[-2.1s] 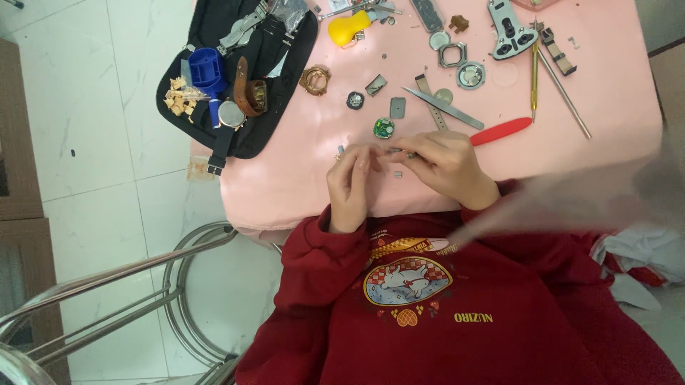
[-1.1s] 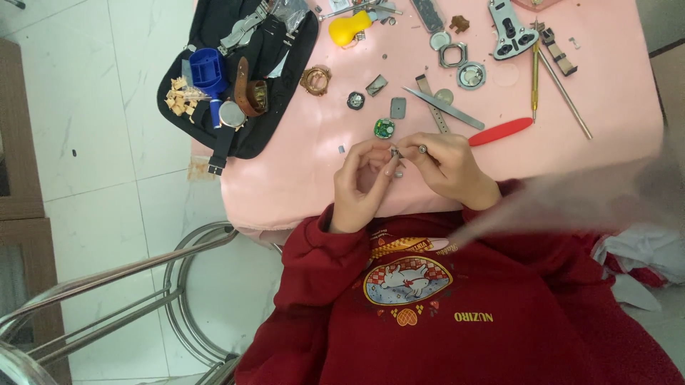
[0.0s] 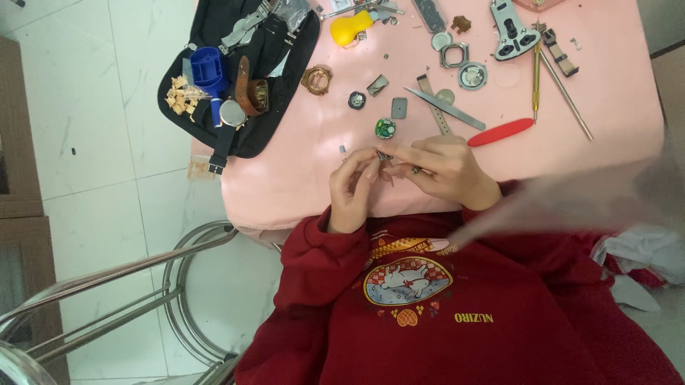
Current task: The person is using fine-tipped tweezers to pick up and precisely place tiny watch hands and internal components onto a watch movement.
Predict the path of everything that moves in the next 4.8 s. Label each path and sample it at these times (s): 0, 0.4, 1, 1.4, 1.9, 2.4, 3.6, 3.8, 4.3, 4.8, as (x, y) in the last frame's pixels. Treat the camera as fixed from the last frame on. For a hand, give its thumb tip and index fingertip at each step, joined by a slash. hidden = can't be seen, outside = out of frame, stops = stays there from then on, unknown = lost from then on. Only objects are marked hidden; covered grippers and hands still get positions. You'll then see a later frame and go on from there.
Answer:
silver metal watch band segment: (383, 156) (383, 157) (384, 156) (386, 156) (387, 156) (395, 147) (400, 137) (399, 138) stops
slim metal precision screwdriver: (416, 170) (414, 172) (416, 172) (416, 171) (417, 168) (424, 161) stops
left hand: (373, 164)/(384, 154) (380, 165)/(387, 153) (378, 165)/(387, 152) (378, 164)/(389, 151) (376, 163)/(391, 150) (377, 159)/(383, 144) (400, 169)/(398, 161) (404, 165)/(396, 157) (404, 172)/(395, 161) (394, 169)/(386, 170)
right hand: (391, 166)/(384, 149) (388, 170)/(383, 146) (388, 166)/(382, 143) (388, 165)/(384, 142) (393, 159)/(388, 144) (396, 151)/(394, 135) (401, 141)/(399, 128) (400, 142)/(398, 128) (398, 144)/(397, 129) (396, 147)/(395, 130)

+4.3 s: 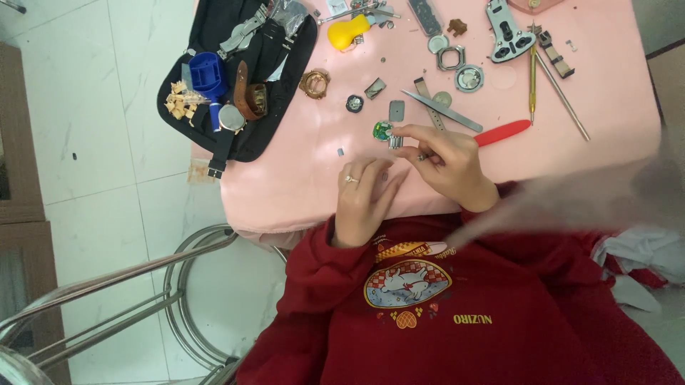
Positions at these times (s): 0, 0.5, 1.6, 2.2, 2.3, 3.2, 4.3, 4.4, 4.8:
silver metal watch band segment: (396, 141) (394, 143) (393, 146) hidden hidden hidden (413, 159) (412, 159) hidden
slim metal precision screwdriver: (424, 156) (422, 157) (423, 159) (414, 160) (417, 168) (430, 169) stops
tiny silver band link: hidden hidden hidden (378, 177) (379, 176) (379, 172) (390, 163) (390, 164) (385, 160)
left hand: (402, 174)/(393, 163) (392, 171)/(384, 171) (391, 170)/(386, 163) (394, 174)/(387, 164) (391, 175)/(388, 165) (387, 173)/(374, 162) (395, 165)/(394, 161) (395, 166)/(394, 162) (389, 162)/(390, 156)
right hand: (396, 146)/(394, 131) (393, 149)/(393, 132) (394, 151)/(394, 136) (402, 150)/(403, 147) (407, 157)/(406, 154) (409, 161)/(410, 158) stops

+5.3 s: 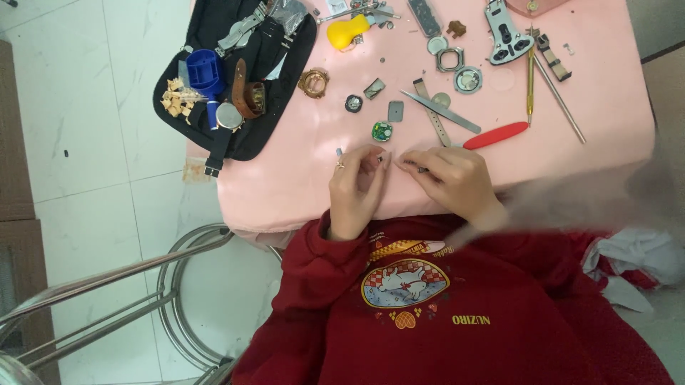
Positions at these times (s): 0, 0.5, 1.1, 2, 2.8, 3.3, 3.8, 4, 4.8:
silver metal watch band segment: hidden hidden (412, 156) (402, 163) (398, 166) stops
left hand: (386, 160)/(382, 148) (388, 161)/(384, 150) (388, 162)/(385, 151) (389, 163)/(386, 151) (388, 161)/(385, 154) (387, 161)/(387, 155) (372, 40)/(377, 36) (366, 4)/outside (390, 16)/(384, 18)
right hand: (405, 162)/(405, 158) (406, 163)/(410, 160) (410, 160)/(418, 158) (409, 162)/(415, 161) stops

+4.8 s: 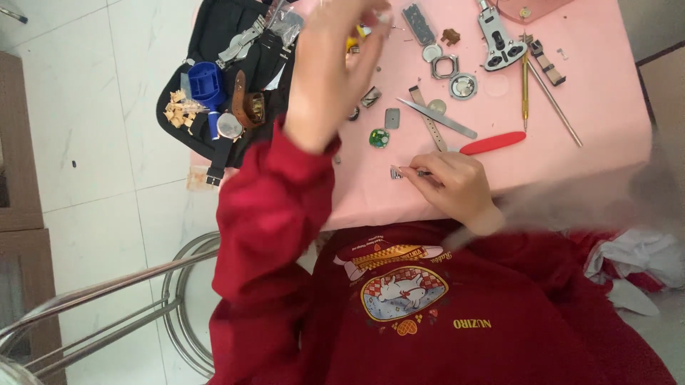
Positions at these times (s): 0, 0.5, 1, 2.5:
left hand: (380, 27)/(375, 29) (395, 187)/(394, 162) (389, 189)/(391, 176) (389, 193)/(405, 190)

